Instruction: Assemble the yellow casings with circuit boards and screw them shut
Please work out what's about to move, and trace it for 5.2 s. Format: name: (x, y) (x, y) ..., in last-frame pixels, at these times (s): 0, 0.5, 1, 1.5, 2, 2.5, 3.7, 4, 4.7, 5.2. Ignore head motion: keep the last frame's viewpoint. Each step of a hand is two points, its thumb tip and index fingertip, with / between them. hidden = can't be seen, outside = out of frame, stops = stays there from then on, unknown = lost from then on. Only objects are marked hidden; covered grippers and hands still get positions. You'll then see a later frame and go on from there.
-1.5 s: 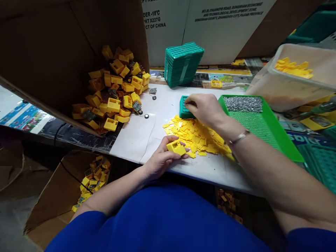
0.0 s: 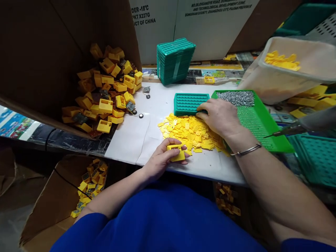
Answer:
yellow plastic casing: (176, 153) (174, 151) (177, 149) (177, 149) (183, 149) (184, 149) (182, 150) (182, 153) (177, 154) (184, 155)
teal tray lid: (191, 102) (209, 83) (269, 117) (335, 153) (328, 158) stops
left hand: (183, 150)/(179, 145) (180, 148)/(177, 143) (181, 146)/(180, 142) (183, 146)/(180, 141) (184, 145)/(184, 142) (190, 154)/(186, 142) (192, 158)/(186, 143) (189, 162)/(187, 148) (181, 150)/(180, 147) (190, 150)/(187, 148)
right hand: (198, 113)/(196, 113) (213, 106)/(213, 112) unknown

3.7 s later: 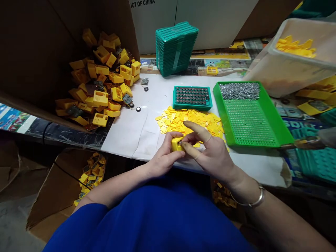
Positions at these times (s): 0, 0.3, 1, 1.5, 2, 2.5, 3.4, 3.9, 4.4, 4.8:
yellow plastic casing: (177, 144) (178, 148) (172, 148) (179, 149) (187, 151) (185, 150) (188, 150) (190, 152) (200, 156) (205, 155)
grey electric screwdriver: (326, 139) (326, 139) (326, 139) (326, 139) (326, 139) (326, 139) (326, 139) (326, 139) outside outside
flat yellow battery cover: hidden hidden (197, 150) (201, 151) (207, 154) (192, 146) (189, 148) (191, 149) (201, 152) (206, 151)
left hand: (187, 153)/(182, 138) (185, 156)/(183, 142) (176, 145)/(176, 141) (185, 145)/(183, 142) (192, 147)/(191, 144) (191, 148)/(189, 144) (193, 154)/(194, 145) (192, 158)/(198, 150) (217, 157)/(204, 152) (224, 155)/(210, 151)
right hand: (184, 142)/(180, 124) (180, 142)/(180, 119) (200, 149)/(200, 152) (201, 161)/(202, 162) (211, 156)/(206, 155) (199, 149)/(196, 151) (194, 151)/(192, 142) (191, 148)/(188, 147) outside (324, 94)/outside

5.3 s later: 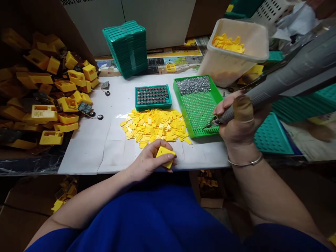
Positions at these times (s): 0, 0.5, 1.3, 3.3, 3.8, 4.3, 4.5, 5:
yellow plastic casing: (51, 138) (51, 138) (51, 138) (40, 129) (113, 140) (125, 158) (124, 160) (134, 171)
grey electric screwdriver: (276, 84) (284, 79) (203, 136) hidden (196, 123) stops
small circuit board with wired buzzer: hidden hidden hidden (71, 152) (135, 152) (141, 155) (141, 155) (144, 151)
left hand: (177, 155)/(170, 152) (173, 151)/(171, 148) (170, 151)/(170, 146) (10, 134)/(40, 115) (109, 145)/(115, 131) (126, 164)/(127, 151) (118, 173)/(128, 148) (131, 184)/(134, 164)
right hand: (238, 93)/(231, 107) (241, 92)/(235, 106) (196, 148)/(190, 142) unknown

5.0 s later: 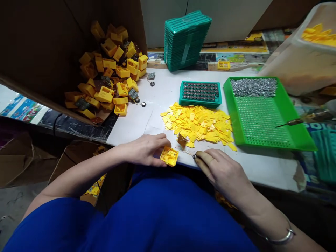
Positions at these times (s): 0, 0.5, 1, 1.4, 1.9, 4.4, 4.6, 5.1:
yellow plastic casing: (169, 156) (187, 151) (184, 145) (184, 146) (186, 139) (208, 149) (214, 151) (214, 151)
grey electric screwdriver: (324, 113) (324, 113) (324, 113) (324, 113) (324, 113) outside outside outside
small circuit board with wired buzzer: (182, 141) (193, 140) (200, 137) (200, 145) (202, 152) (208, 149) (214, 151) (214, 151)
left hand: (167, 166)/(170, 151) (193, 166)/(190, 148) (196, 153)/(187, 139) (191, 154)/(186, 138) (194, 146)/(186, 132) (209, 151)/(212, 142) (216, 152)/(217, 144) (216, 151)/(217, 144)
right hand: (197, 158)/(195, 155) (197, 158)/(192, 156) (201, 151)/(192, 150) (201, 150)/(200, 142) (201, 153)/(203, 142) outside outside outside

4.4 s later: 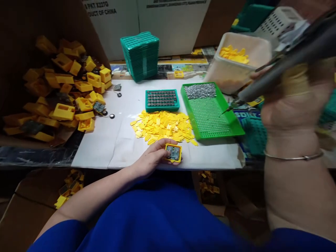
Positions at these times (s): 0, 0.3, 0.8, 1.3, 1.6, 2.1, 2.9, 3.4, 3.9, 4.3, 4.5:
yellow plastic casing: (173, 153) (179, 153) (179, 153) (179, 152) (179, 152) (179, 152) (154, 149) (148, 151) (147, 152) (145, 148) (145, 148)
grey electric screwdriver: (289, 62) (311, 76) (297, 88) (281, 102) (241, 127) (231, 126) (252, 97) stops
left hand: (173, 154)/(177, 145) (180, 154)/(182, 146) (180, 153)/(182, 145) (180, 152)/(182, 145) (180, 153)/(182, 145) (180, 153)/(182, 146) (156, 143)/(157, 146) (147, 150)/(151, 143) (149, 163)/(148, 143) (154, 159)/(147, 139) (153, 158)/(146, 140)
right hand: (295, 57)/(290, 60) (285, 87)/(267, 92) (259, 99)/(250, 107) (299, 95)/(257, 107) (258, 135)/(222, 129) (217, 139)/(204, 131) unknown

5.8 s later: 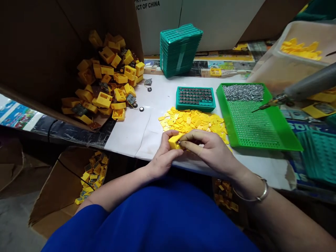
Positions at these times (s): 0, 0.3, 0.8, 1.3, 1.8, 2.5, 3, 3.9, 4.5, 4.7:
yellow plastic casing: (176, 141) (177, 143) (162, 145) (179, 148) (186, 147) (190, 153) (209, 158) (214, 155) stops
grey electric screwdriver: (308, 86) (308, 86) (308, 86) (308, 86) (308, 86) (308, 86) outside outside outside outside
flat yellow battery cover: hidden hidden (186, 148) (190, 149) (193, 146) (191, 150) (210, 154) (214, 151) stops
left hand: (183, 151)/(177, 134) (184, 153)/(180, 138) (167, 141)/(167, 139) (183, 144)/(182, 141) (190, 148)/(189, 141) (193, 158)/(199, 151) (228, 158)/(213, 153) (235, 155)/(219, 152) (222, 154)/(218, 149) (219, 153)/(216, 148)
right hand: (181, 143)/(180, 146) (178, 142)/(184, 140) (187, 147)/(186, 147) (195, 152)/(192, 149) (199, 148)/(191, 145) (190, 149)/(188, 147) unknown

